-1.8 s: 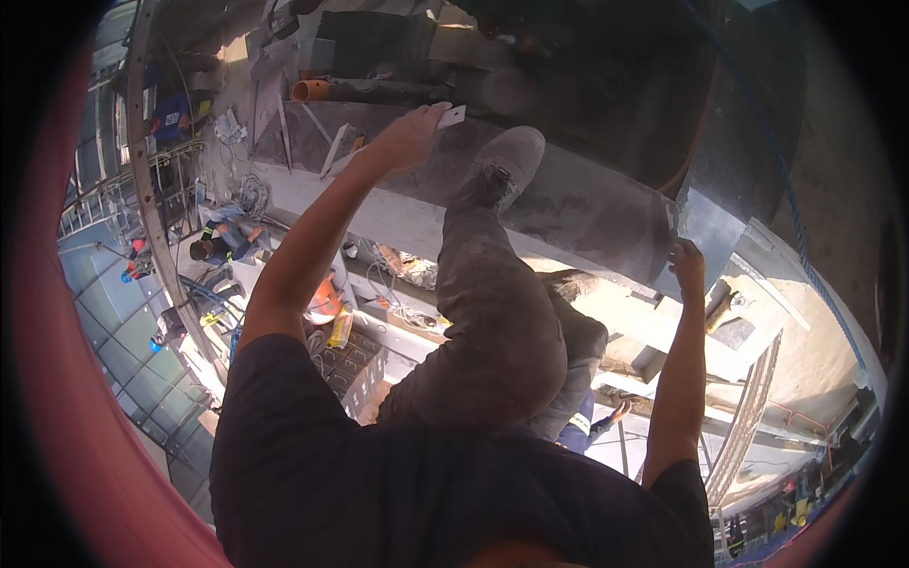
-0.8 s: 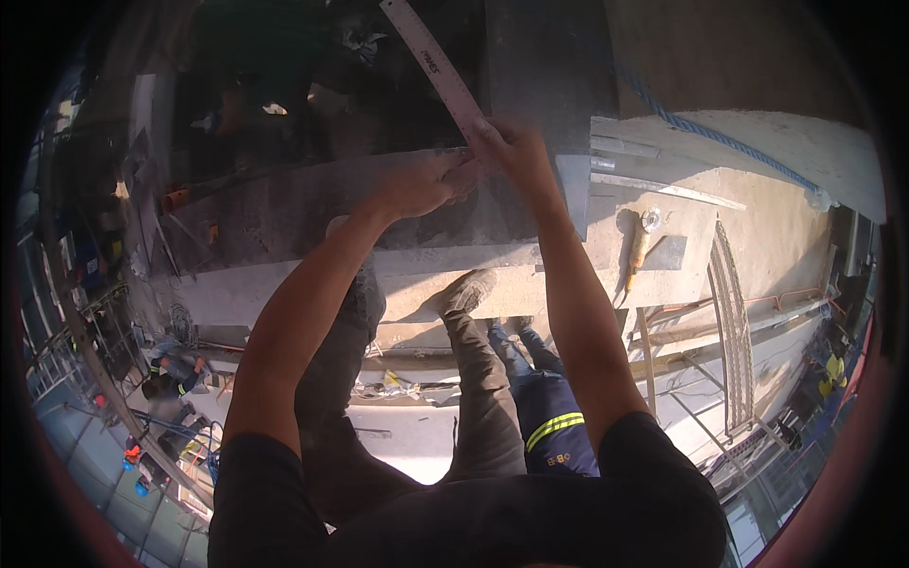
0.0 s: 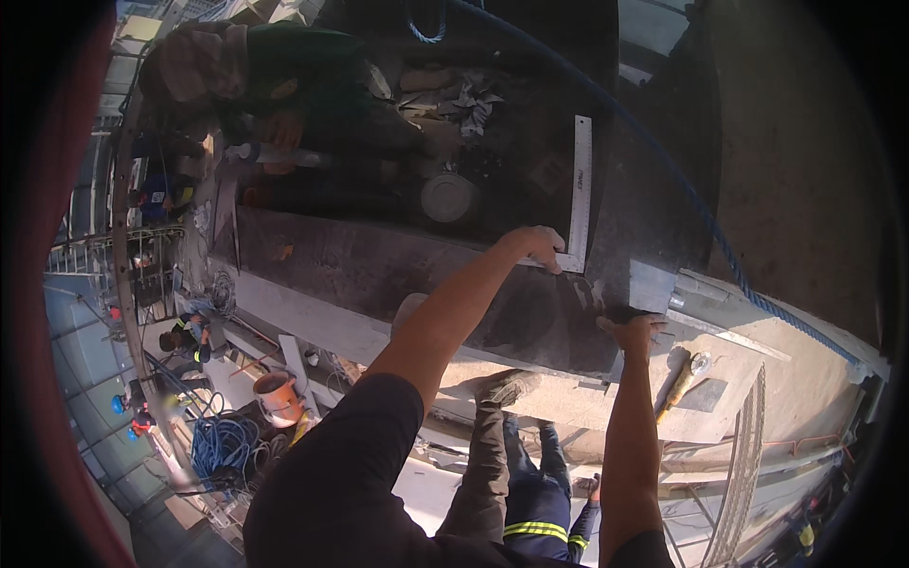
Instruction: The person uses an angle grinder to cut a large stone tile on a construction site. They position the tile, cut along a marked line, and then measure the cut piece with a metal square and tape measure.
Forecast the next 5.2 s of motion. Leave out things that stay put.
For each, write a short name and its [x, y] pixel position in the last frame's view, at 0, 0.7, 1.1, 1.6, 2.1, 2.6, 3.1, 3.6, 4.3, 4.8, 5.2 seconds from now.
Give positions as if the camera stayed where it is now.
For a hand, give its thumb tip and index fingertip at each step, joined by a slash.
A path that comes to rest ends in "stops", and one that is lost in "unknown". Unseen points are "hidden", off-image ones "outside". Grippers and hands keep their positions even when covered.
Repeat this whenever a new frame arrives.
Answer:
metal L-shaped square: [581, 206] [578, 207] [578, 206] [580, 207] [579, 210] [578, 211] [578, 207] [577, 204] [539, 195] [627, 240] [624, 226]
left hand: [548, 268]/[550, 248] [546, 270]/[551, 255] [545, 267]/[551, 253] [546, 270]/[550, 256] [545, 268]/[549, 256] [547, 263]/[550, 253] [546, 265]/[551, 257] [545, 264]/[550, 256] [545, 246]/[538, 228] [580, 282]/[588, 266] [378, 315]/[383, 307]

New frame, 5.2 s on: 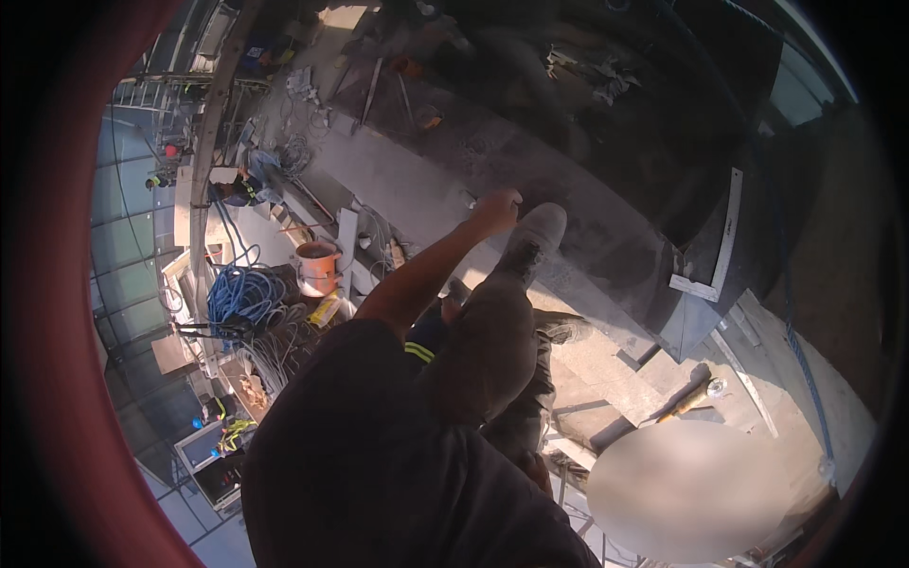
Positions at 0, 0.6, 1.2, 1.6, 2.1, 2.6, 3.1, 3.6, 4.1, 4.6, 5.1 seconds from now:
tape measure: hidden hidden [562, 422] [531, 359] [467, 316] [440, 339] [528, 456] [519, 433] [553, 408] [640, 467] [632, 420]
left hand: [514, 208]/[518, 204] [438, 279]/[436, 270] [450, 126]/[437, 101] [446, 128]/[442, 112] [476, 304]/[483, 312] [443, 334]/[445, 335] [354, 169]/[355, 168] [462, 256]/[469, 257] [522, 306]/[528, 311] [497, 200]/[500, 203] [552, 238]/[552, 243]
right hand: [530, 448]/[530, 449] [599, 286]/[608, 272] [562, 409]/[567, 404] [516, 345]/[525, 341] [462, 318]/[488, 297] [432, 341]/[449, 326] [566, 451]/[564, 456] [536, 422]/[535, 424] [554, 397]/[554, 396] [644, 453]/[640, 453] [626, 413]/[628, 407]

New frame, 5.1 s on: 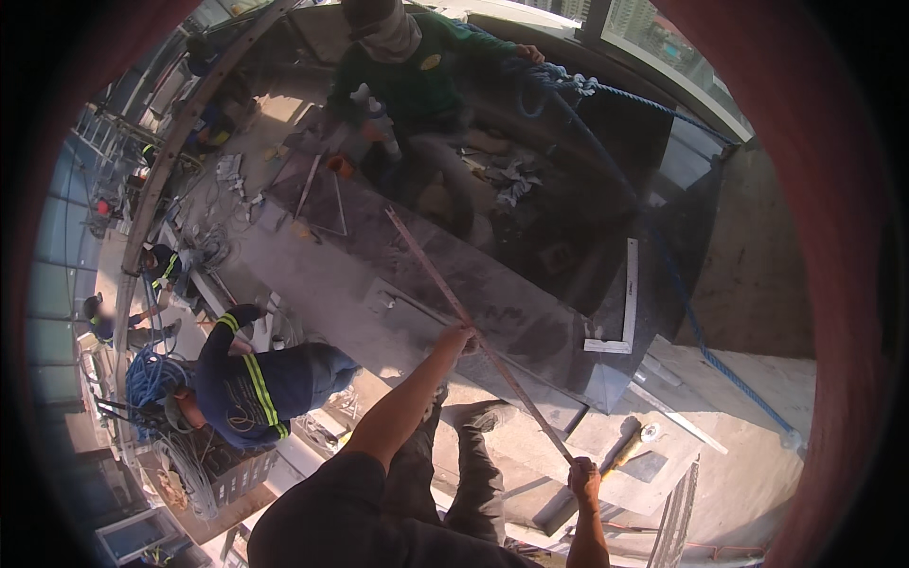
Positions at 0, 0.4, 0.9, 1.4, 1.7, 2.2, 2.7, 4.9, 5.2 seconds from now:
tape measure: [578, 470] [579, 472] [609, 418] [583, 335] [564, 304] [551, 277] [544, 278] [554, 297] [500, 267]
left hand: [473, 326]/[473, 330] [471, 350]/[471, 352] [393, 339]/[394, 341] [451, 242]/[450, 228] [437, 226]/[435, 218] [417, 207]/[412, 205] [411, 210]/[407, 206] [389, 240]/[369, 231] [351, 193]/[338, 199]
right hand: [570, 470]/[569, 464] [574, 469]/[571, 464] [599, 413]/[600, 410] [582, 337]/[579, 341] [564, 308]/[561, 312] [551, 284]/[550, 289] [544, 283]/[542, 288] [549, 292]/[547, 295] [495, 267]/[495, 272]

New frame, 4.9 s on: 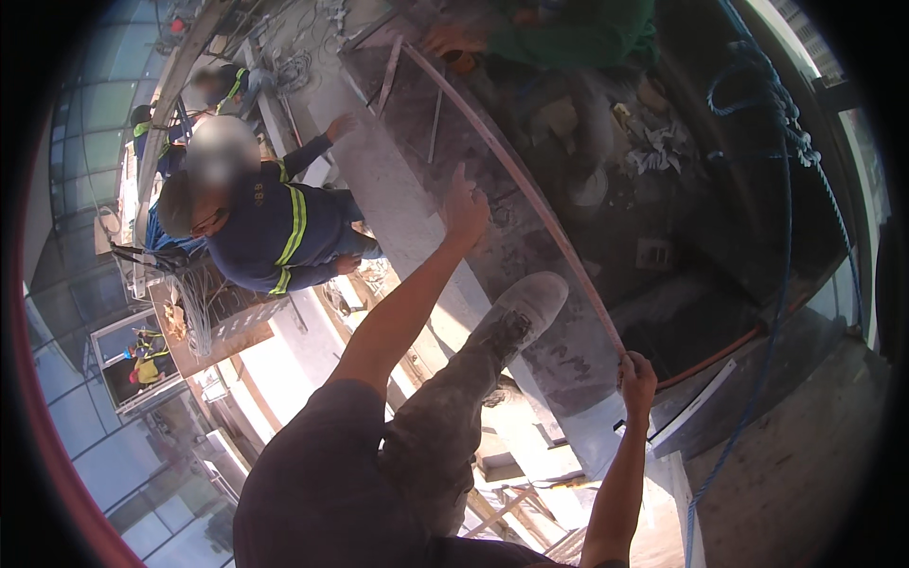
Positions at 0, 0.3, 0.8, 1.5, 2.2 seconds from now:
tape measure: [629, 366] [600, 326] [565, 280] [565, 285] [650, 422]
left hand: [483, 193]/[460, 166] [453, 105]/[432, 102] [474, 132]/[460, 106] [476, 141]/[461, 112] [539, 308]/[550, 306]
right hand: [628, 359]/[625, 357] [595, 314]/[591, 312] [563, 271]/[563, 270] [561, 278]/[558, 276] [647, 414]/[651, 411]

